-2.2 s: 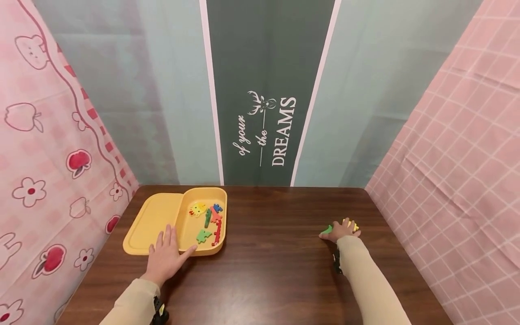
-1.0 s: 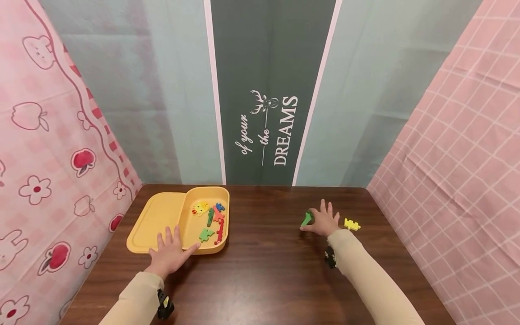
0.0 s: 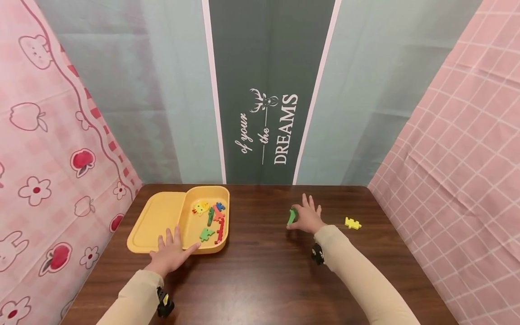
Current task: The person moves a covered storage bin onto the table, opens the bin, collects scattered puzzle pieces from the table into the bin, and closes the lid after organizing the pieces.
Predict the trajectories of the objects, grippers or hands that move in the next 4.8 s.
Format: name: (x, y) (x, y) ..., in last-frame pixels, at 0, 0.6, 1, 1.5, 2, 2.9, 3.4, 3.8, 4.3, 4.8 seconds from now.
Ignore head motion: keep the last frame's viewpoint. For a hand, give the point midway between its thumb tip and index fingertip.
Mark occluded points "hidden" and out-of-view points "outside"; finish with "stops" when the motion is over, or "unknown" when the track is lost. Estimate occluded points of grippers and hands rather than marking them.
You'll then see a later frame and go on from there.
green puzzle piece: (292, 218) (283, 214) (271, 213) (262, 213) (256, 212) (235, 213) (221, 215) (211, 214) (202, 218) (197, 221)
right hand: (295, 218) (286, 215) (274, 215) (264, 215) (258, 215) (237, 216) (222, 216) (211, 217) (202, 221) (198, 223)

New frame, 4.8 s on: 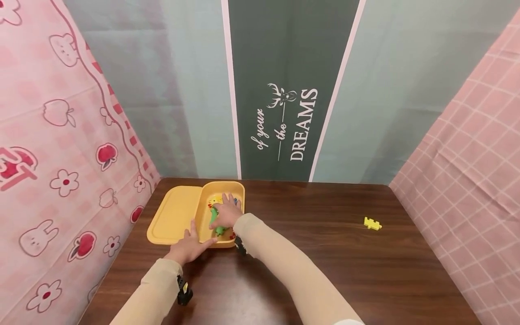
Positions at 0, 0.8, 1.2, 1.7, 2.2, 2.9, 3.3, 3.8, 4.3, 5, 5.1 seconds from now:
right hand: (214, 219) (220, 213) (242, 207) (290, 207) (324, 209) (334, 214) (337, 217) unknown

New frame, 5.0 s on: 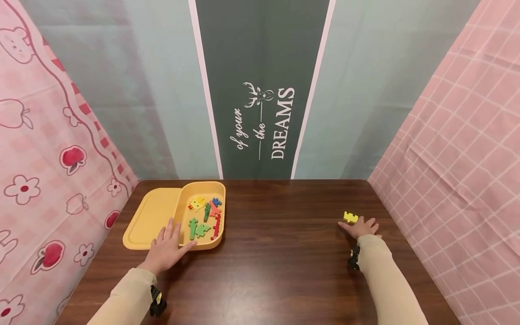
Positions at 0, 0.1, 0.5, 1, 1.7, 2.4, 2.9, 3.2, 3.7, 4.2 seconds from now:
yellow puzzle piece: (351, 218) (351, 217) (342, 217) (336, 224) (332, 229) (330, 221) (323, 218) (317, 212) (305, 211) (290, 209)
right hand: (359, 222) (359, 222) (351, 220) (346, 228) (343, 232) (341, 224) (334, 223) (327, 214) (315, 214) (300, 212)

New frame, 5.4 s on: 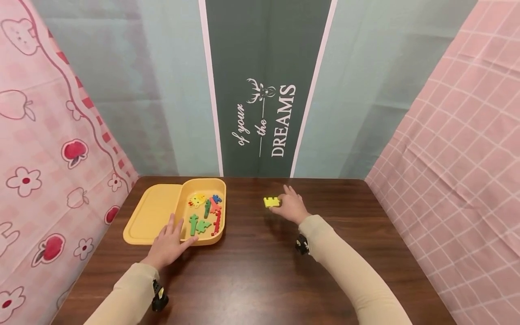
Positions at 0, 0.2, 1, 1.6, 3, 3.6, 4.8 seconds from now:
yellow puzzle piece: (271, 202) (269, 201) (256, 199) (249, 198) (215, 208) (206, 211) (192, 206)
right hand: (279, 206) (276, 206) (263, 203) (255, 202) (222, 212) (211, 214) (198, 213)

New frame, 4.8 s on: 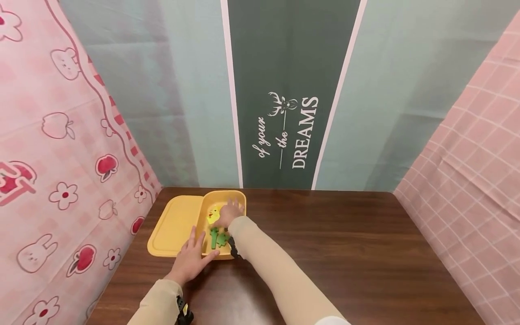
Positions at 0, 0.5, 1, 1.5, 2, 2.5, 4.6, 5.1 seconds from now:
right hand: (219, 225) (222, 225) (223, 225) (231, 223) (239, 233) (242, 234) (184, 238) unknown

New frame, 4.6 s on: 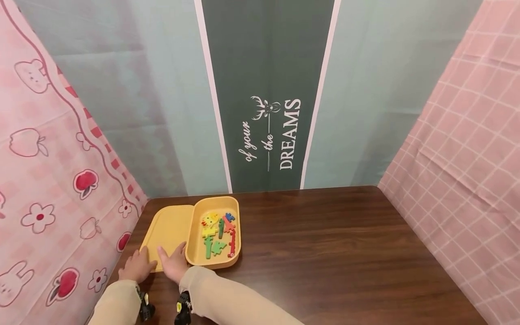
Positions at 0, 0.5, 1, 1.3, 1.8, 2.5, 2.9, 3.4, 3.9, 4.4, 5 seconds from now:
yellow bin lid: (167, 237) (166, 242) (150, 248) (144, 244) (163, 237) (194, 234) (195, 231) (201, 230) (206, 228) (212, 228) (214, 228)
left hand: (154, 258) (148, 260) (121, 263) (115, 261) (138, 247) (171, 239) (184, 234) (200, 231) unknown

